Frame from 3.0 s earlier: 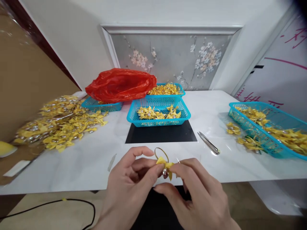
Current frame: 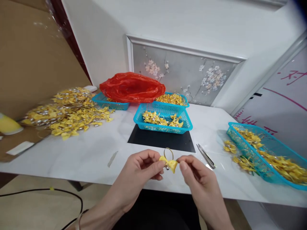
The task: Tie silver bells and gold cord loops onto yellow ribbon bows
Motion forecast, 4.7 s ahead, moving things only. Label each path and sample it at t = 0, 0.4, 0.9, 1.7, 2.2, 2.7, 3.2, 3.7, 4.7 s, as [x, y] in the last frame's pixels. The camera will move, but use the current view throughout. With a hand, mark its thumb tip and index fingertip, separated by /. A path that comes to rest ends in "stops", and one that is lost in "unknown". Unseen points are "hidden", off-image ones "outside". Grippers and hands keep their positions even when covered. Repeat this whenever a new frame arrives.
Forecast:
yellow ribbon bow with silver bells and gold loop: [168, 164] [171, 170] [172, 168] [176, 161] [174, 166] [174, 163] [175, 165] [173, 165] [172, 164]
left hand: [168, 160]/[163, 167] [173, 166]/[167, 163] [175, 170]/[171, 171] [174, 161]/[174, 166] [170, 156]/[170, 171] [170, 153]/[172, 167] [166, 148]/[173, 163] [173, 155]/[170, 155] [169, 158]/[167, 160]
right hand: [180, 161]/[177, 167] [170, 159]/[172, 171] [172, 155]/[174, 168] [182, 159]/[179, 172] [183, 159]/[180, 173] [187, 161]/[181, 173] [181, 163]/[180, 177] [184, 161]/[181, 177] [183, 163]/[178, 171]

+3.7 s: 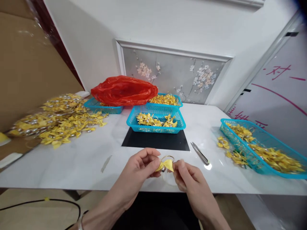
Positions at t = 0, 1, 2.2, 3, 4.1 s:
yellow ribbon bow with silver bells and gold loop: [165, 166] [163, 165] [169, 170] [175, 160] [232, 159]
left hand: [163, 157]/[162, 157] [160, 160]/[158, 162] [163, 161]/[166, 162] [152, 147]/[162, 151] unknown
right hand: [176, 161]/[174, 178] [175, 164]/[170, 173] [176, 165]/[175, 180] [183, 158]/[184, 171] [241, 159]/[232, 163]

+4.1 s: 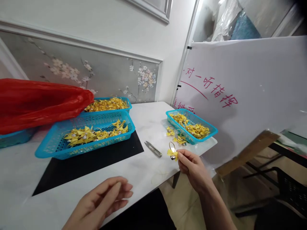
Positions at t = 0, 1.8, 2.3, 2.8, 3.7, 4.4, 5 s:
yellow ribbon bow with silver bells and gold loop: hidden hidden hidden [92, 158] [98, 209] [94, 208] [97, 206]
right hand: [177, 152]/[174, 156] [145, 185]/[134, 184] unknown

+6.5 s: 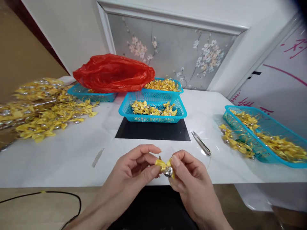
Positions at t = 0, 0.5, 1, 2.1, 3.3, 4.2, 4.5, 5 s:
yellow ribbon bow with silver bells and gold loop: [166, 167] [166, 168] [165, 174] [146, 151] [160, 160] [162, 162] stops
left hand: [161, 165]/[161, 154] [158, 166]/[167, 171] [159, 169]/[166, 171] [141, 162]/[143, 152] [162, 164]/[158, 164] [161, 165]/[160, 166] [164, 166]/[162, 166] [159, 160]/[161, 158]
right hand: [174, 156]/[173, 170] [175, 175]/[173, 171] [164, 179]/[167, 179] [174, 155]/[162, 155] [178, 161]/[164, 164] [177, 164]/[165, 166] [175, 164]/[164, 168] [177, 165]/[167, 170]

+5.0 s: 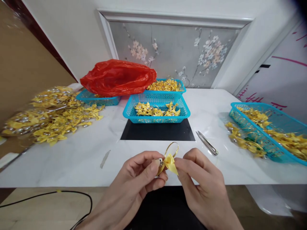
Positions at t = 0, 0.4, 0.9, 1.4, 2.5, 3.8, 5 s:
yellow ribbon bow with silver bells and gold loop: [166, 164] [167, 167] [164, 167] [156, 163] [144, 161] [158, 170] [159, 171]
left hand: [162, 160]/[164, 158] [167, 171]/[165, 164] [163, 170]/[166, 167] [160, 165]/[164, 159] [145, 164]/[143, 161] [161, 173]/[155, 168] [160, 176]/[157, 169]
right hand: [180, 165]/[171, 171] [182, 164]/[170, 169] [182, 166]/[178, 159] [166, 166]/[154, 166] [210, 169]/[204, 167] [186, 155]/[178, 155] [184, 174]/[172, 175]

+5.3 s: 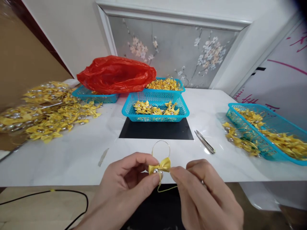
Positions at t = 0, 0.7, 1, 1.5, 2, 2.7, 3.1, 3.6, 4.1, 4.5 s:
yellow ribbon bow with silver bells and gold loop: [160, 168] [160, 167] [161, 167] [161, 168] [166, 170] [166, 177] [167, 181] [166, 179] [164, 180] [166, 171]
left hand: [161, 173]/[160, 165] [161, 173]/[160, 165] [162, 174]/[162, 166] [161, 173]/[161, 167] [162, 173]/[169, 173] [165, 180]/[164, 179] [169, 188]/[164, 182] [168, 188]/[165, 179] [165, 188]/[163, 178] [170, 179]/[166, 174]
right hand: [181, 174]/[173, 175] [180, 178]/[172, 179] [179, 176]/[172, 174] [180, 177]/[173, 177] [177, 176]/[170, 176] [171, 173]/[178, 169] [166, 169]/[169, 174] [197, 142]/[198, 140] [228, 135]/[232, 138] [183, 161]/[176, 168]

